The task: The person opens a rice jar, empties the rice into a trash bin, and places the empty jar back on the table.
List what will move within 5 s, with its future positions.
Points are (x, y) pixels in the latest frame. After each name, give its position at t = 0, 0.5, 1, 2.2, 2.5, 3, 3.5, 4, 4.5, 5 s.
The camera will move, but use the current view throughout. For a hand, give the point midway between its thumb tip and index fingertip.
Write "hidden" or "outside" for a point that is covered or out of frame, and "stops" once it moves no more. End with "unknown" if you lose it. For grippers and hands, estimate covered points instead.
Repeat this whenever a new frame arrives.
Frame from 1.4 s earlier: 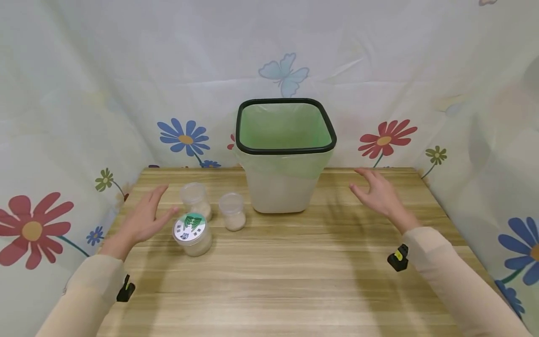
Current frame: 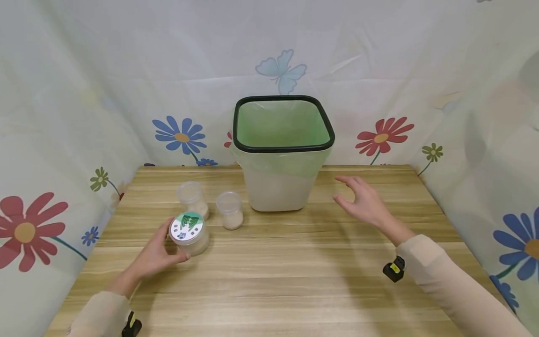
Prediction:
clear plastic rice jar: (192, 238) (191, 238) (192, 238) (191, 236) (192, 234) (204, 228) (219, 218) (236, 214) (248, 212) (256, 211)
jar lid with white and green label: (186, 226) (186, 226) (187, 226) (189, 223) (193, 222) (207, 215) (225, 207) (244, 204) (259, 204) (268, 204)
left hand: (190, 233) (193, 235) (196, 236) (195, 234) (197, 233) (209, 227) (222, 219) (238, 216) (250, 213) (257, 211)
right hand: (338, 186) (330, 191) (321, 197) (315, 198) (313, 199) (309, 198) (301, 195) (291, 196) (282, 195) (276, 195)

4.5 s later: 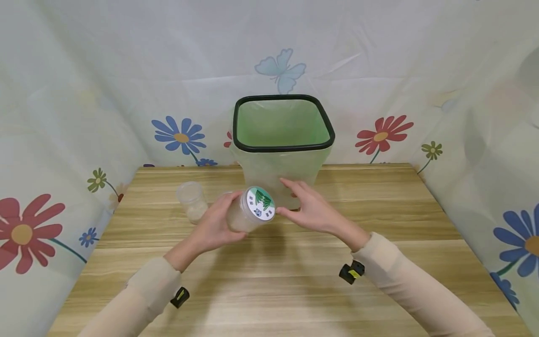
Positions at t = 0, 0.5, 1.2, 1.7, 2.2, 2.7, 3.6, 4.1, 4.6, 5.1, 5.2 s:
clear plastic rice jar: (249, 212) (257, 210) (265, 209) (268, 208) stops
jar lid with white and green label: (260, 203) (269, 203) (279, 202) (283, 201) (285, 201) (287, 201) (287, 204) (287, 204) (287, 198) stops
left hand: (251, 213) (257, 210) (266, 210) (269, 209) (271, 209) stops
right hand: (283, 194) (277, 194) (275, 198) (279, 199) (282, 199) (284, 199) (284, 205) (284, 203) (286, 193) (283, 197) (283, 197)

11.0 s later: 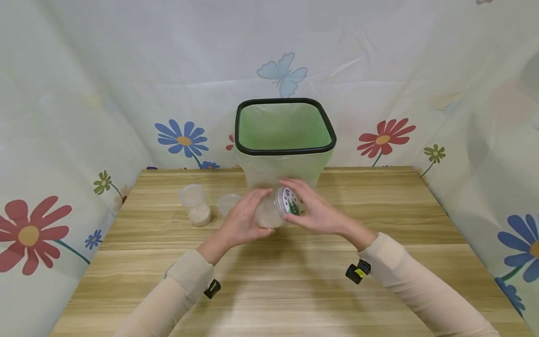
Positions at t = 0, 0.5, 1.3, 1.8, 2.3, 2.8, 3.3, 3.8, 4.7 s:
clear plastic rice jar: (272, 209) (273, 209) (272, 210) (270, 209) (269, 207) (262, 206) (256, 206) (250, 204) (237, 200)
jar lid with white and green label: (290, 202) (290, 200) (291, 206) (294, 202) (301, 202) (308, 205) (312, 213) (320, 214) (332, 210)
left hand: (277, 209) (277, 209) (277, 210) (273, 210) (270, 208) (262, 207) (257, 206) (251, 206) (239, 201)
right hand: (286, 198) (288, 196) (288, 204) (291, 200) (298, 198) (304, 203) (308, 210) (315, 211) (330, 205)

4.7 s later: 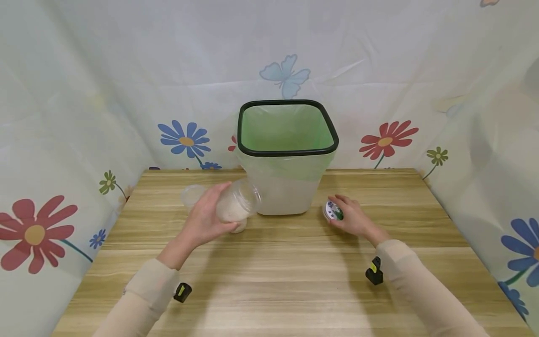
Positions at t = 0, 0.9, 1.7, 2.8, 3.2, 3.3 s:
clear plastic rice jar: (238, 201) (228, 198) (218, 190) (206, 166) (203, 154) (201, 151)
left hand: (240, 203) (230, 199) (220, 190) (209, 169) (206, 156) (205, 154)
right hand: (332, 207) (331, 209) (339, 193) (345, 160) (345, 147) (345, 143)

